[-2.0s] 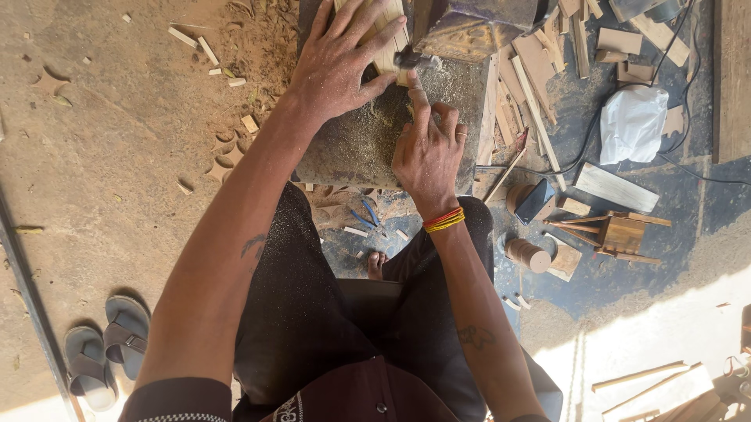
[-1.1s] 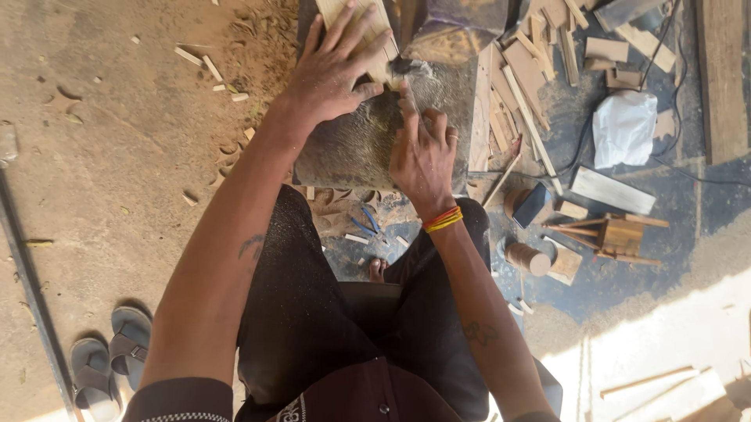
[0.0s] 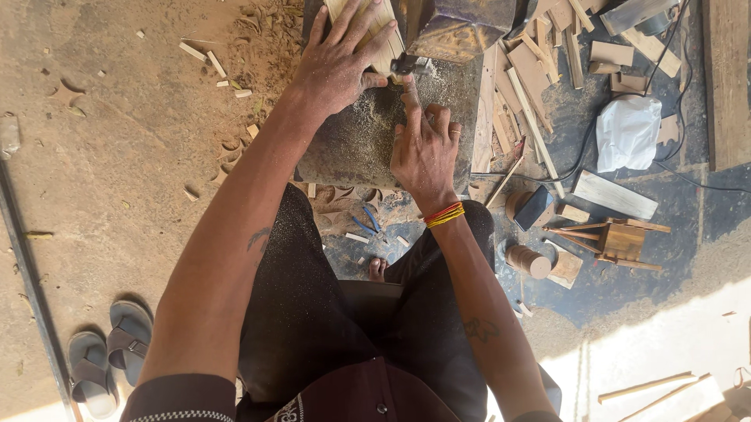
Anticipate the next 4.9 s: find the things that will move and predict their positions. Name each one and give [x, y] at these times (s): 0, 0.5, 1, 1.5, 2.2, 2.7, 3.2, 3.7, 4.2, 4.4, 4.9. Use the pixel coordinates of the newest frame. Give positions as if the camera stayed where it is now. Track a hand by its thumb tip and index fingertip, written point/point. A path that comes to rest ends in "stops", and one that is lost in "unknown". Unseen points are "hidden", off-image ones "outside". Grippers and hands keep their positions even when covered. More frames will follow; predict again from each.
pale wooden board: [367, 30] [368, 29] [363, 28] [335, 24] [322, 23] [323, 23] [319, 20] [337, 65] [342, 110] [352, 126] [361, 115]
small curved wood piece: hidden hidden hidden hidden [400, 88] [428, 96] hidden hidden hidden hidden hidden
left hand: [388, 83]/[396, 27] [386, 80]/[395, 26] [387, 81]/[395, 25] [383, 67]/outside [374, 70]/[378, 53] [327, 46]/[326, 6] [334, 42]/[320, 26] [333, 71]/[309, 34] [349, 130]/[294, 70] [345, 125]/[308, 84] [369, 151]/[347, 97]
right hand: [400, 129]/[414, 80] [400, 127]/[415, 78] [406, 130]/[419, 91] [426, 143]/[422, 137] [399, 107]/[417, 94] [441, 112]/[452, 110] [499, 250]/[487, 245] [495, 215]/[487, 221] [497, 207]/[492, 217] [503, 203]/[497, 211] [417, 169]/[419, 156]

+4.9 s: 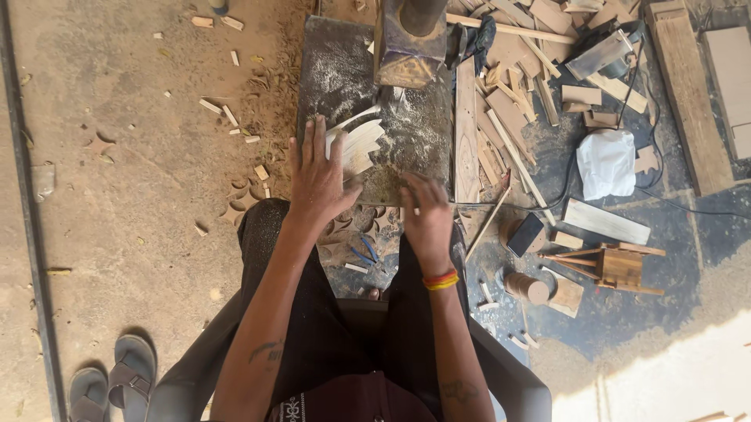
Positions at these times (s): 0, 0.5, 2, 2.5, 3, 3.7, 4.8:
pale wooden board: [352, 145] [349, 140] [368, 143] stops
left hand: [362, 178]/[339, 131] [354, 169]/[326, 113] [379, 182]/[356, 115] [379, 176]/[359, 113] [382, 171]/[362, 108] stops
right hand: [406, 188]/[406, 175] [375, 184]/[359, 154] [394, 127]/[404, 128] [397, 122]/[403, 121] [384, 157]/[400, 119] [382, 156]/[399, 125] [388, 150]/[403, 128]

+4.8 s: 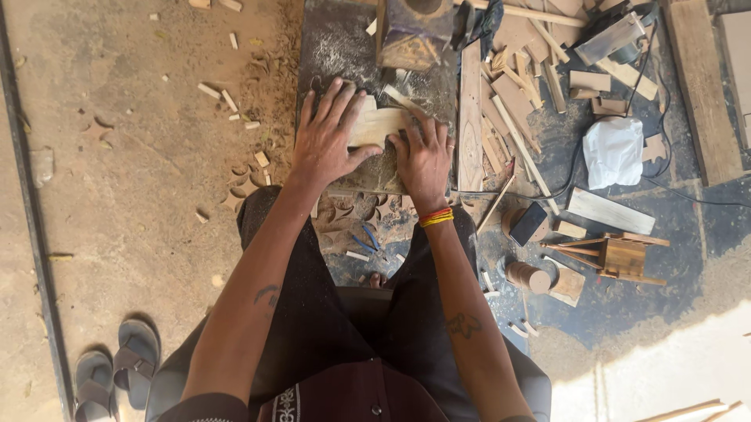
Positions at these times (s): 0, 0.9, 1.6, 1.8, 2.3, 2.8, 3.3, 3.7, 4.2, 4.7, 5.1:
pale wooden board: [367, 123] [355, 103] [358, 98] [358, 96] [359, 90] [362, 87] [363, 81] [366, 83] [366, 80] [368, 77] [369, 74]
tapered wood sliver: [402, 100] [438, 84] stops
left hand: [381, 155]/[360, 93] [369, 133]/[365, 84] [394, 136]/[371, 77] [391, 139]/[371, 78] [376, 116]/[377, 72] [368, 95]/[375, 60] [372, 88]/[381, 63] [374, 86]/[385, 62] [377, 90]/[382, 63] [374, 105]/[382, 66] [380, 81]/[388, 54]
right hand: [390, 135]/[405, 113] [394, 140]/[402, 122] [400, 132]/[404, 118] [398, 132]/[402, 120] [388, 137]/[395, 126] [382, 137]/[387, 129] [378, 139]/[381, 128] [361, 151]/[367, 130] [348, 159]/[365, 125] stops

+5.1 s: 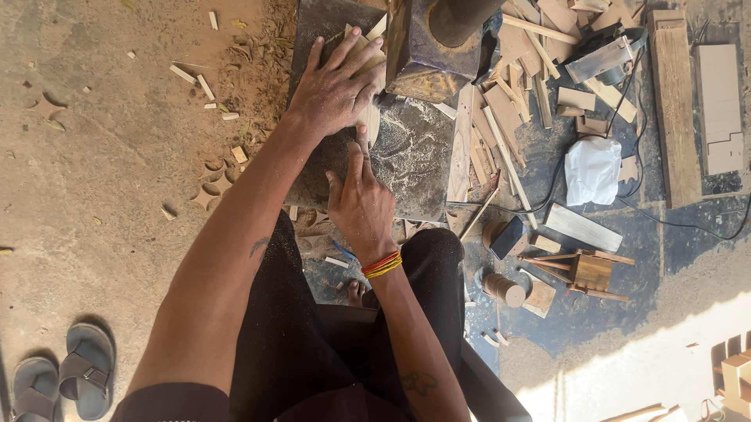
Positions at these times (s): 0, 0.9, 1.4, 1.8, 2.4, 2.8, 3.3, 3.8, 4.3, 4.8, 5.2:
left hand: [375, 90]/[385, 61] [376, 86]/[389, 58] [376, 87]/[389, 57] [375, 82]/[388, 53] [374, 77]/[384, 46] [372, 74]/[382, 42] [371, 71]/[380, 39] [372, 69]/[380, 37] [370, 66]/[378, 32] [369, 64]/[375, 27] [367, 65]/[374, 26]
right hand: [332, 172]/[357, 143] [331, 170]/[357, 139] [333, 170]/[357, 139] [333, 164]/[358, 137] [337, 163]/[365, 128] [338, 162]/[364, 131] [337, 160]/[362, 133] [335, 157]/[362, 130] [335, 156]/[363, 128] [335, 152]/[360, 128] [335, 150]/[363, 124]

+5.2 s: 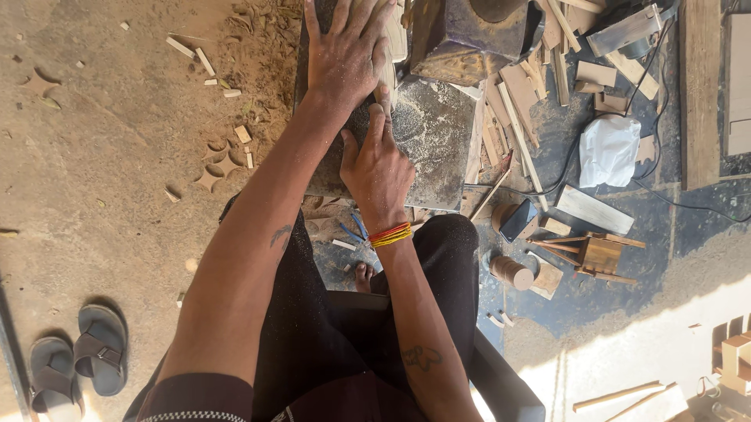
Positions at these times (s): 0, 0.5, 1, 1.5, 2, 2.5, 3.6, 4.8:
pale wooden board: [381, 43] [381, 43] [380, 41] [379, 41] [379, 39] [379, 40] [372, 30] [333, 82]
left hand: [381, 37]/outside [380, 30]/outside [379, 29]/outside [378, 31]/outside [377, 27]/outside [376, 29]/outside [372, 23]/outside [334, 71]/[281, 35]
right hand: [348, 131]/[378, 104] [346, 128]/[377, 100] [346, 131]/[374, 105] [346, 135]/[378, 107] [349, 135]/[379, 106] [348, 135]/[375, 108] [344, 137]/[371, 106] [442, 113]/[456, 87]

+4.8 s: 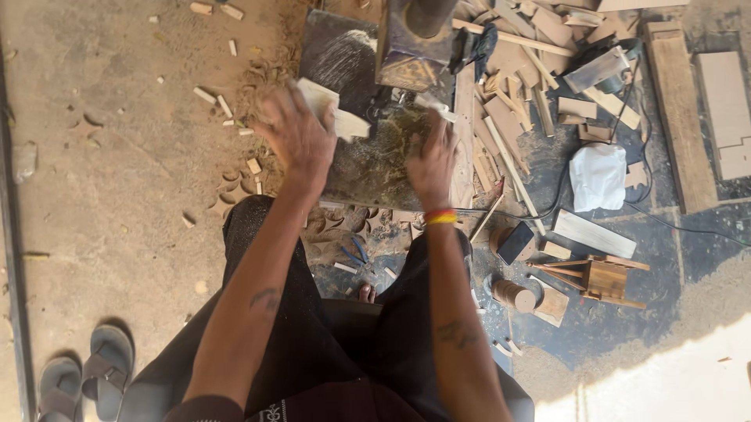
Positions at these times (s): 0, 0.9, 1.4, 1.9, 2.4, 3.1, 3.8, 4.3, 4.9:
pale wooden board: [329, 113] [339, 123] stops
left hand: [330, 103]/[285, 76] [353, 159]/[356, 111] [355, 159]/[355, 110] [356, 157]/[356, 110] [358, 153]/[357, 107] stops
right hand: [424, 135]/[434, 113] [365, 168]/[357, 132] stops

